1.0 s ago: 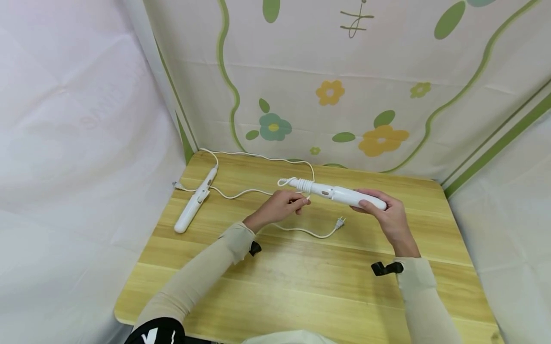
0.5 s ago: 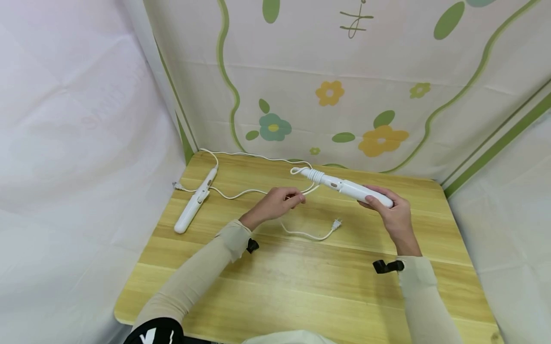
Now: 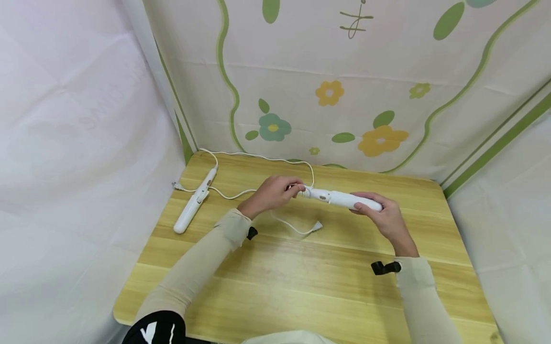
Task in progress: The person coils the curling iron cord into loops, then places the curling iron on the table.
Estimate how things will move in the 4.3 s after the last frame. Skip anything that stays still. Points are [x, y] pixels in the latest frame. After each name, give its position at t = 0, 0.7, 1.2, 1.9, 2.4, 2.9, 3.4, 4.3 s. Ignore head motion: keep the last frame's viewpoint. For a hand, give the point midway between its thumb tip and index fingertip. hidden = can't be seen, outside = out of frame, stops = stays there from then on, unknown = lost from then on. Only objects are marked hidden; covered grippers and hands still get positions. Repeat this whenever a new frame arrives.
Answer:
white curling iron with cord: [337, 198] [338, 211] [342, 200] [345, 187] [338, 197] [333, 210] [341, 205] [335, 191]
left hand: [304, 191] [306, 192] [313, 204] [311, 198] [305, 190] [307, 190] [310, 196] [309, 199]
right hand: [357, 201] [363, 211] [370, 202] [366, 192] [358, 201] [356, 211] [368, 205] [357, 194]

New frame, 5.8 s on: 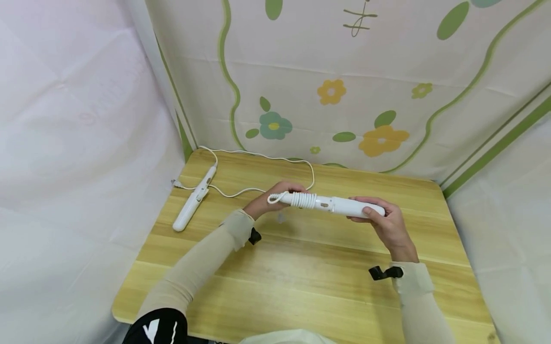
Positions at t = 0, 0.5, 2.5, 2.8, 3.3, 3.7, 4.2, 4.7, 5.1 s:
white curling iron with cord: [336, 204] [335, 194] [336, 205] [331, 197] [325, 198] [325, 205] [327, 210] [335, 212] [345, 212]
left hand: [307, 201] [313, 197] [311, 206] [316, 205] [311, 203] [311, 208] [316, 213] [328, 213] [338, 212]
right hand: [362, 205] [361, 198] [364, 204] [359, 199] [345, 204] [343, 211] [345, 221] [351, 228] [358, 229]

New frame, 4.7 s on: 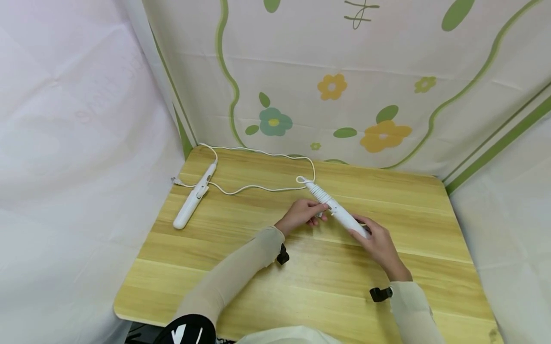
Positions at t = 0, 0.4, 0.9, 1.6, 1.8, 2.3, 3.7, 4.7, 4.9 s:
white curling iron with cord: [337, 209] [347, 209] [358, 209] [360, 214] [359, 214] [357, 213] stops
left hand: [329, 210] [339, 209] [348, 210] [348, 213] [347, 213] [346, 213] [314, 206] [271, 200] [262, 200]
right hand: [352, 225] [360, 226] [372, 226] [374, 228] [373, 228] [372, 228] [357, 202] [317, 193] [311, 192]

